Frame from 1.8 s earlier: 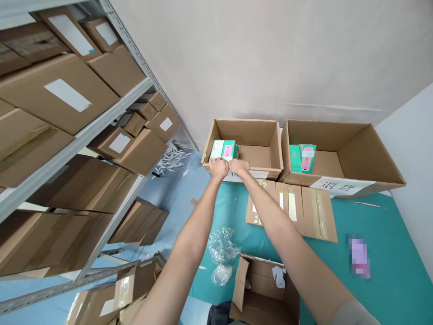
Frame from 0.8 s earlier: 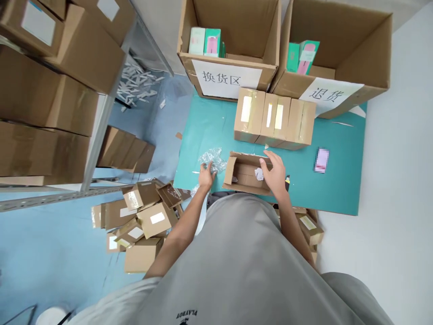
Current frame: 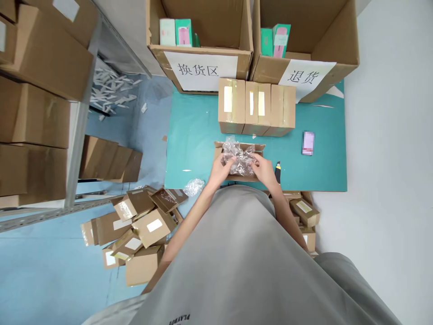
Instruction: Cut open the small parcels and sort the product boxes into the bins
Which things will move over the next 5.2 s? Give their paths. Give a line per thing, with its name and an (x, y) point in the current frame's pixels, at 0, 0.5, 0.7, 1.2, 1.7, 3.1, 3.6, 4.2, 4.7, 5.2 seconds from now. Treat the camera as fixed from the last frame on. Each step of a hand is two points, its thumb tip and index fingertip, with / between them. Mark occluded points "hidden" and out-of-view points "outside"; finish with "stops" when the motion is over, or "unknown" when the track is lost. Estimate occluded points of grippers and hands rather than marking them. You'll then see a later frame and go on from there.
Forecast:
small open cardboard box: (239, 161) (239, 161) (239, 161) (239, 161) (239, 161) (208, 176) (70, 275) hidden hidden hidden
large crumpled clear plastic wrap: (237, 158) (238, 166) (236, 168) (236, 168) (236, 168) (204, 179) (77, 270) hidden hidden hidden
small wad of clear plastic wrap: (194, 187) (194, 187) (194, 187) (200, 184) (200, 167) hidden hidden hidden hidden hidden
left hand: (234, 157)/(233, 154) (222, 161)/(227, 154) (200, 168)/(198, 157) (195, 180)/(195, 172) (200, 173)/(194, 162) (175, 184)/(186, 181) unknown
right hand: (251, 161)/(247, 154) (250, 165)/(249, 156) (254, 163)/(252, 154) (257, 165)/(253, 157) (257, 167)/(254, 160) (230, 177)/(234, 168) (89, 256)/(104, 233) (156, 231)/(161, 223) (226, 209)/(229, 203) (273, 151)/(276, 145)

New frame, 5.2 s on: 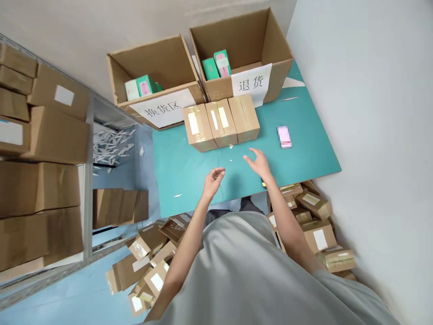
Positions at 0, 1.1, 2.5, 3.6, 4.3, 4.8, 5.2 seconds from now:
small taped cardboard parcel: (244, 116) (261, 110) (225, 175) (214, 178) (210, 177) (216, 179) (212, 175)
left hand: (225, 171)/(224, 170) (245, 138)/(240, 142) (203, 184)/(203, 182) (197, 196)/(199, 193) (190, 183)/(191, 182) (200, 195)/(197, 186) (199, 194)/(200, 188)
right hand: (243, 155)/(247, 148) (255, 133)/(270, 121) (242, 187)/(242, 168) (237, 186)/(237, 186) (231, 173)/(235, 173) unknown

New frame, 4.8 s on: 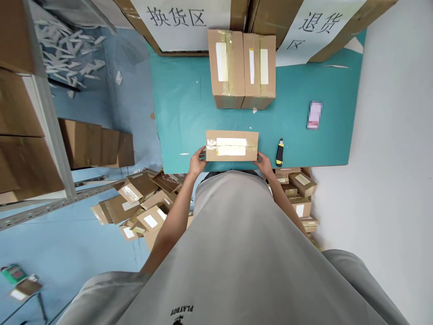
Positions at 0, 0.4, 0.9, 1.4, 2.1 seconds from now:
small taped cardboard parcel: (232, 146) (233, 142) (228, 143) (230, 136) (225, 148)
left hand: (211, 158)/(208, 148) (213, 158)/(213, 151) (202, 147)/(206, 149) (209, 155)/(207, 153) (198, 147)/(199, 147)

